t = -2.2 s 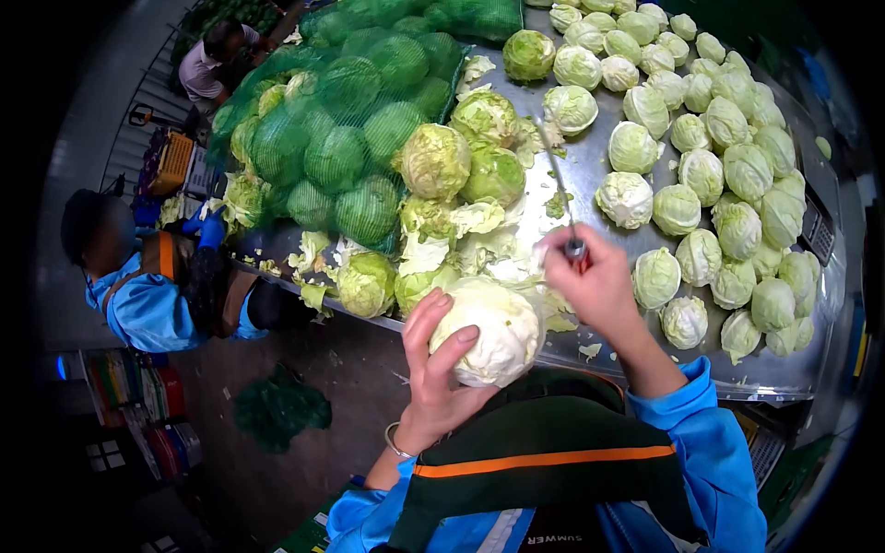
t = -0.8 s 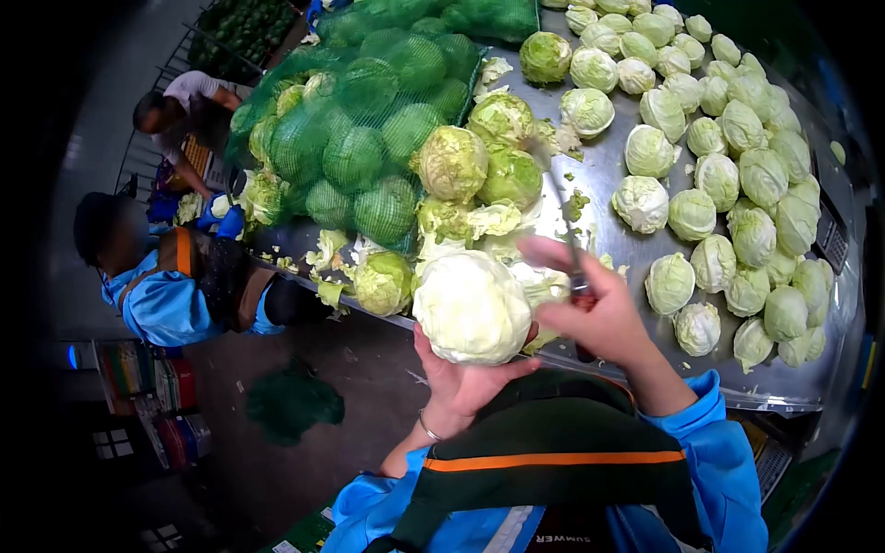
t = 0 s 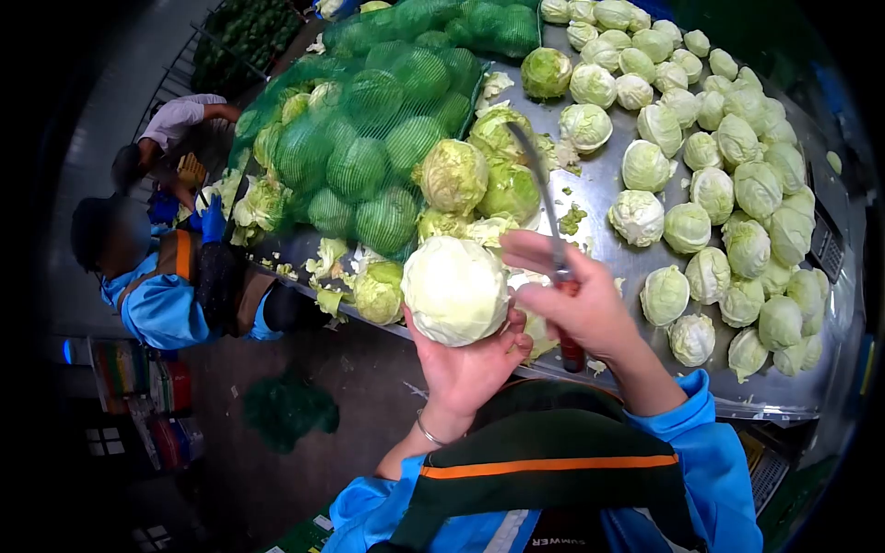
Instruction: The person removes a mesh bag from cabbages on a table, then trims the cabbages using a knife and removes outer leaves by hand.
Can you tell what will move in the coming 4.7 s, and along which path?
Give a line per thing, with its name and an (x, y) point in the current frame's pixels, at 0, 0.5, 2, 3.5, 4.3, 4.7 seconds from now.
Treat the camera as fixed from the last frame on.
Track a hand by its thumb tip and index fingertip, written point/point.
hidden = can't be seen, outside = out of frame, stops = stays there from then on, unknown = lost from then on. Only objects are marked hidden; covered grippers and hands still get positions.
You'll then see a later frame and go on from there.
curved knife with red handle: (560, 260) (547, 263) (575, 302) (565, 296) (554, 301) (583, 314)
pale white cabbage: (455, 290) (458, 297) (433, 339) (462, 303) (464, 355) (468, 315)
left hand: (405, 305)/(482, 268) (396, 312)/(475, 266) (399, 313)/(449, 281) (416, 355)/(470, 272) (407, 306)/(459, 297) (490, 361)/(421, 276)
right hand: (524, 294)/(520, 269) (508, 313)/(509, 271) (516, 384)/(522, 345) (535, 308)/(525, 291) (534, 339)/(531, 305) (567, 342)/(573, 298)

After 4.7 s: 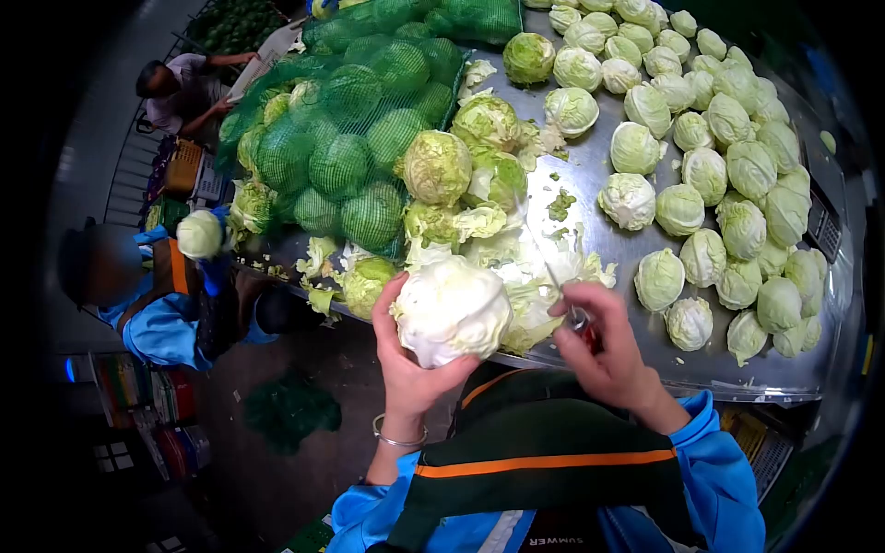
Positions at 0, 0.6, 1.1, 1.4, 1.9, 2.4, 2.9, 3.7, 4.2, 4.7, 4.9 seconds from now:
curved knife with red handle: (570, 307) (492, 314) (562, 244) (524, 351) (479, 333) (457, 312) (560, 225) (611, 285) (761, 354) (735, 404) (721, 392)
pale white cabbage: (451, 312) (470, 311) (465, 327) (452, 302) (441, 303) (436, 318) (412, 319) (509, 304) (723, 336) (779, 309) (779, 309)
trimmed pale cabbage: (201, 232) (201, 232) (201, 232) (201, 232) (201, 232) (201, 232) (201, 232) (201, 232) (201, 232) (728, 344) (843, 282)
left hand: (475, 359)/(403, 274) (512, 343)/(421, 284) (495, 375)/(412, 288) (449, 340)/(410, 279) (405, 345)/(416, 285) (363, 340)/(420, 283) (384, 321)/(444, 290) (463, 310)/(530, 276) (652, 363)/(644, 312) (707, 374)/(696, 312) (786, 313)/(811, 257)
right hand: (555, 336)/(559, 291) (534, 352)/(515, 323) (527, 266)/(528, 257) (499, 346)/(496, 326) (473, 347)/(482, 327) (472, 357)/(461, 303) (511, 273)/(511, 231) (578, 338)/(581, 307) (758, 356)/(747, 329) (737, 384)/(741, 380) (689, 430)/(685, 430)

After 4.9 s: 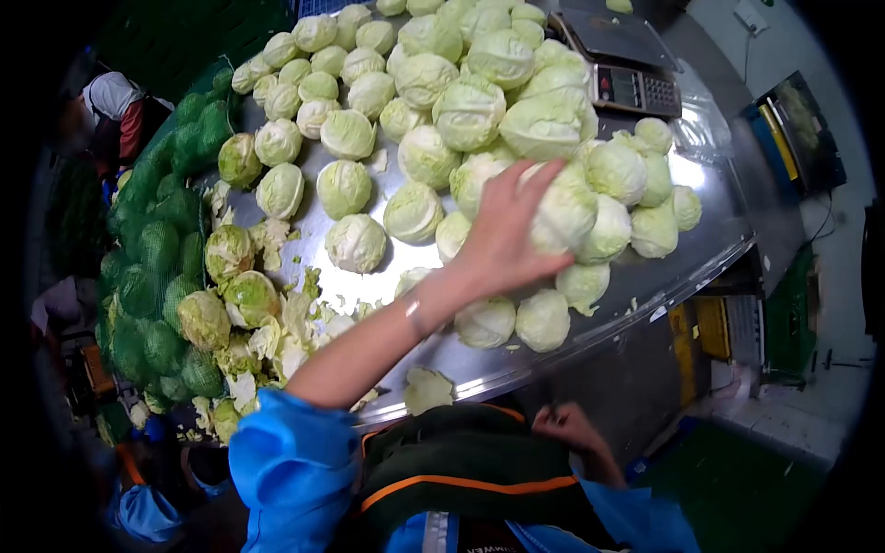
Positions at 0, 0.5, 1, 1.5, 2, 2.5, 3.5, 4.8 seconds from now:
curved knife with red handle: (549, 375) (434, 383) (323, 378) (289, 422) (338, 391) (301, 393) (317, 378) hidden
trimmed pale cabbage: (560, 207) (551, 188) stops
light green cabbage: (265, 409) (265, 409) (265, 409) (251, 415) (279, 391) (291, 394) (300, 388) (294, 381)
left hand: (558, 264)/(554, 171) (483, 251)/(470, 200) (273, 434)/(246, 437) (244, 431)/(225, 428) (290, 404)/(252, 387) (311, 408)/(254, 387) (298, 409)/(271, 395) (300, 393)/(264, 374)
right hand: (538, 425)/(536, 425) (537, 426)/(524, 443) (318, 398)/(327, 394) (264, 409)/(261, 386) (327, 400)/(325, 370) (315, 411)/(316, 395) (318, 413)/(320, 383) (312, 392)/(299, 364)

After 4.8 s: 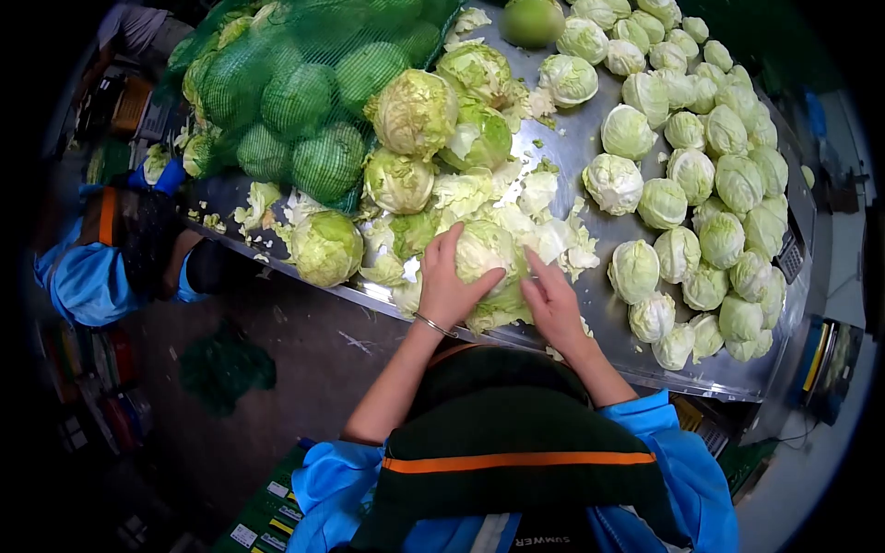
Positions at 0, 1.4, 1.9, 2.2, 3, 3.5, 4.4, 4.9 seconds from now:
curved knife with red handle: hidden (527, 244) (559, 227) (552, 244) (532, 226) (517, 246) (514, 194) (535, 169)
light green cabbage: (484, 257) (486, 251) (492, 247) (498, 236) (478, 269) (470, 272) (434, 270) (432, 283)
left hand: (497, 276)/(456, 226) (420, 247)/(416, 244) (485, 288)/(481, 226) (507, 272)/(493, 204) (487, 305)/(468, 243) (480, 279)/(441, 244) (465, 304)/(397, 244) (454, 330)/(389, 247)
right hand: (520, 285)/(528, 249) (501, 255)/(515, 221) (536, 252)/(552, 224) (547, 275)/(555, 244) (516, 243)/(530, 244) (498, 261)/(507, 252) (493, 234)/(509, 204) (506, 201)/(516, 193)

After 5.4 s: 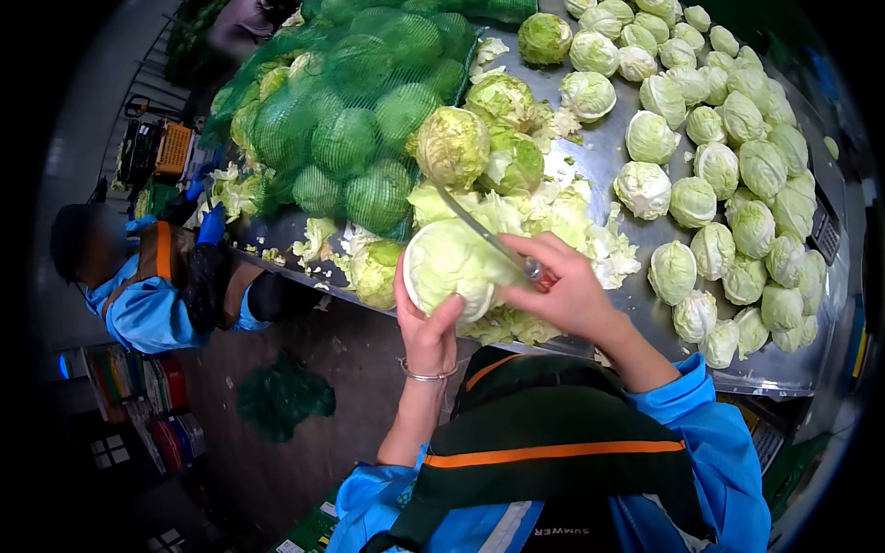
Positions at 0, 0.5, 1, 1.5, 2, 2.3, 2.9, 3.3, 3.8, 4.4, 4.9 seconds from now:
curved knife with red handle: (509, 253) (524, 234) (542, 276) (552, 268) (565, 259) (571, 277) (650, 244) (566, 257) (553, 216) (733, 309) (839, 305)
light green cabbage: (452, 270) (464, 267) (506, 283) (506, 287) (484, 282) (521, 320) (493, 321) (445, 305) (419, 293) (689, 294) (833, 264)
left hand: (455, 298)/(415, 249) (465, 343)/(404, 259) (528, 307)/(475, 263) (524, 314)/(475, 269) (525, 335)/(430, 262) (489, 276)/(483, 264) (489, 367)/(458, 282) (485, 357)/(402, 282) (388, 308)/(450, 277) (567, 302)/(588, 309) (636, 285)/(643, 290)
right hand: (507, 291)/(509, 230) (513, 235)/(494, 229) (563, 306)/(556, 273) (550, 261)/(557, 224) (561, 246)/(540, 239) (563, 303)/(541, 260) (565, 287)/(567, 274) (525, 306)/(528, 271) (514, 247)/(514, 227) (745, 310)/(719, 286) (847, 272)/(846, 270)

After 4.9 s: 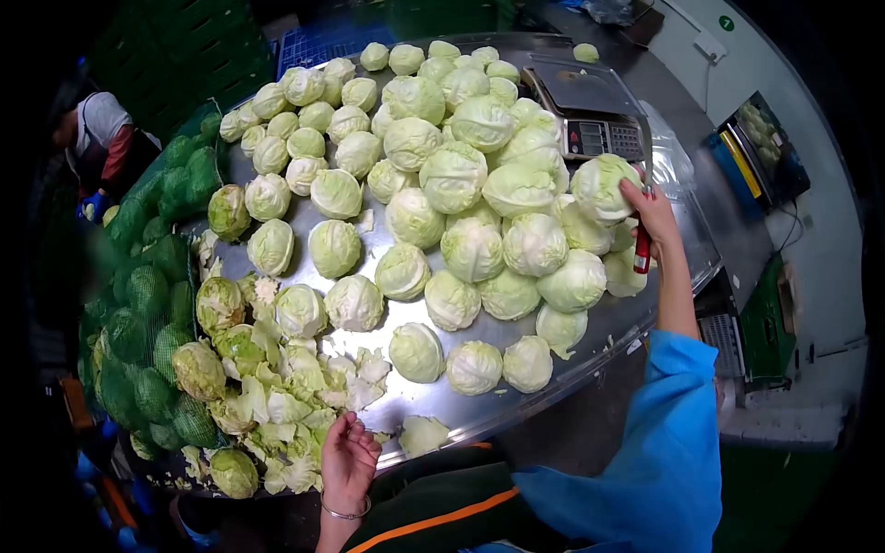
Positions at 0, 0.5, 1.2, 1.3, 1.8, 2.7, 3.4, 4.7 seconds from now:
curved knife with red handle: (644, 221) (624, 203) (632, 209) (614, 233) (336, 495) (306, 449) hidden (311, 423)
light green cabbage: (606, 188) (582, 169) (589, 171) hidden hidden hidden hidden hidden
green leafy cabbage: (234, 471) (234, 471) (233, 470) (233, 470) (232, 470) (293, 448) (291, 440) (294, 441)
left hand: (338, 419)/(345, 419) (266, 463)/(269, 458) (235, 500)/(236, 495) (233, 503)/(235, 497) (231, 478)/(210, 477) (311, 467)/(256, 447) (308, 456)/(256, 435) (270, 471)/(260, 464)
right hand: (627, 182)/(632, 173) (603, 153)/(605, 164) (624, 169)/(621, 186) (628, 165)/(622, 179) (349, 509)/(353, 503) (326, 470)/(307, 445) (333, 447)/(339, 438) (303, 446)/(309, 421)

